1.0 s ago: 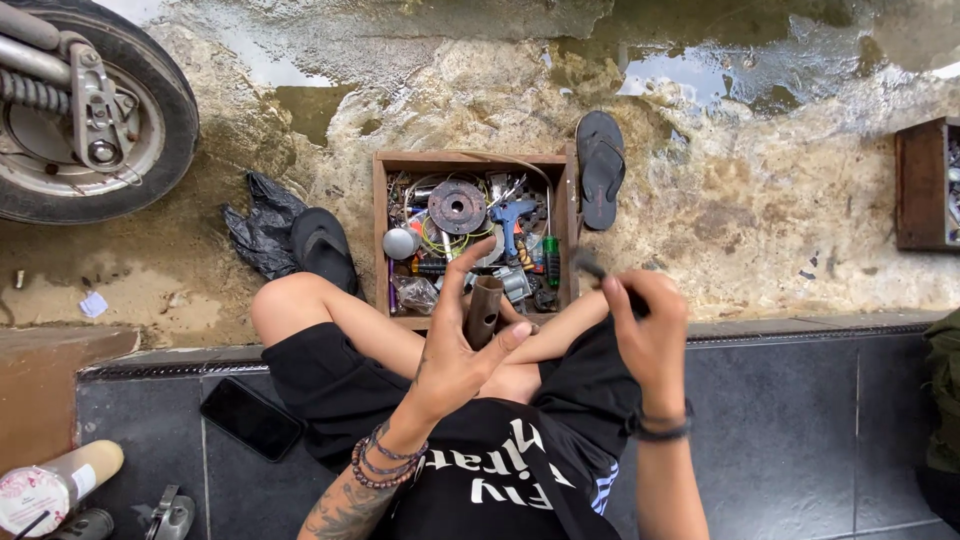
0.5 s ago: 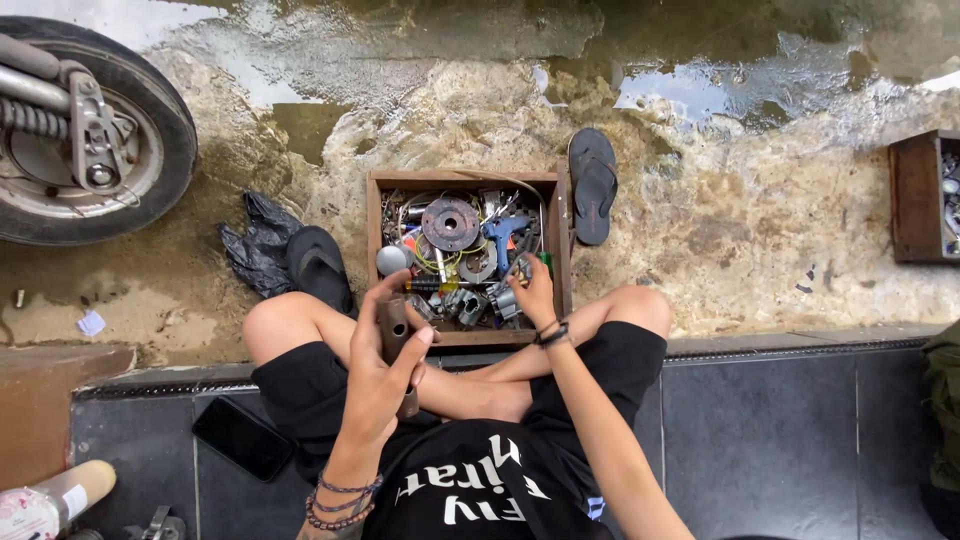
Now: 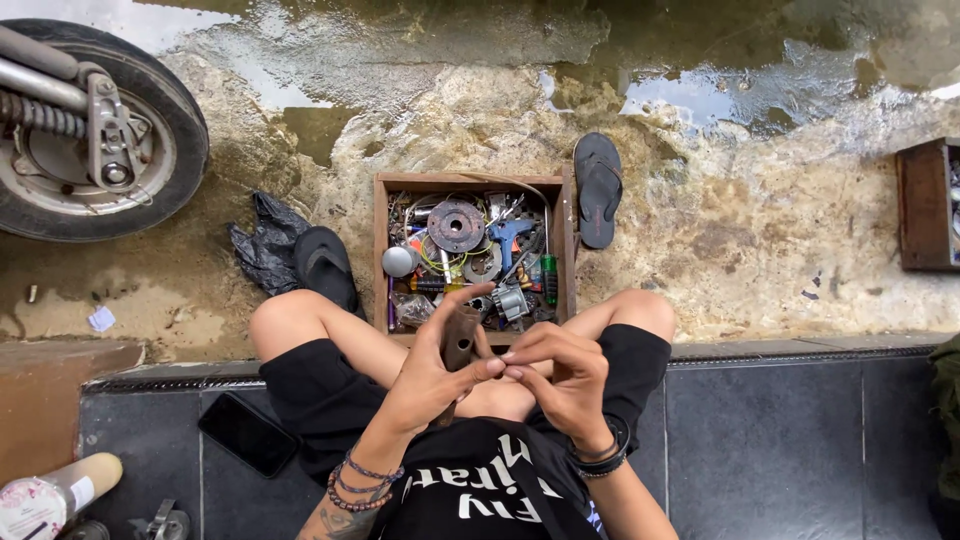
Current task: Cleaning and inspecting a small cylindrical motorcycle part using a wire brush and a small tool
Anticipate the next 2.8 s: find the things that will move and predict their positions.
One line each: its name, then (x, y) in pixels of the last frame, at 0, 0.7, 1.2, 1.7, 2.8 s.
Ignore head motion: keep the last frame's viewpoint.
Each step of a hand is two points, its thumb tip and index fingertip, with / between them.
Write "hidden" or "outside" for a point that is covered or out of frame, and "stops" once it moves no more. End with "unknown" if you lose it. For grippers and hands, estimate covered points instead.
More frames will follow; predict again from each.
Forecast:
rusty metal tube with holes: (456, 357) (466, 380) (456, 379) (492, 414) hidden
small silver pin: (501, 361) (547, 352) (536, 385) (533, 423) (560, 357)
left hand: (509, 361)/(494, 284) (475, 332)/(523, 326) (496, 363)/(501, 337) (478, 409)/(534, 373) (283, 440)/(266, 448)
right hand: (500, 365)/(504, 360) (550, 348)/(554, 325) (520, 394)/(525, 371) (519, 420)/(542, 419) (554, 351)/(564, 358)

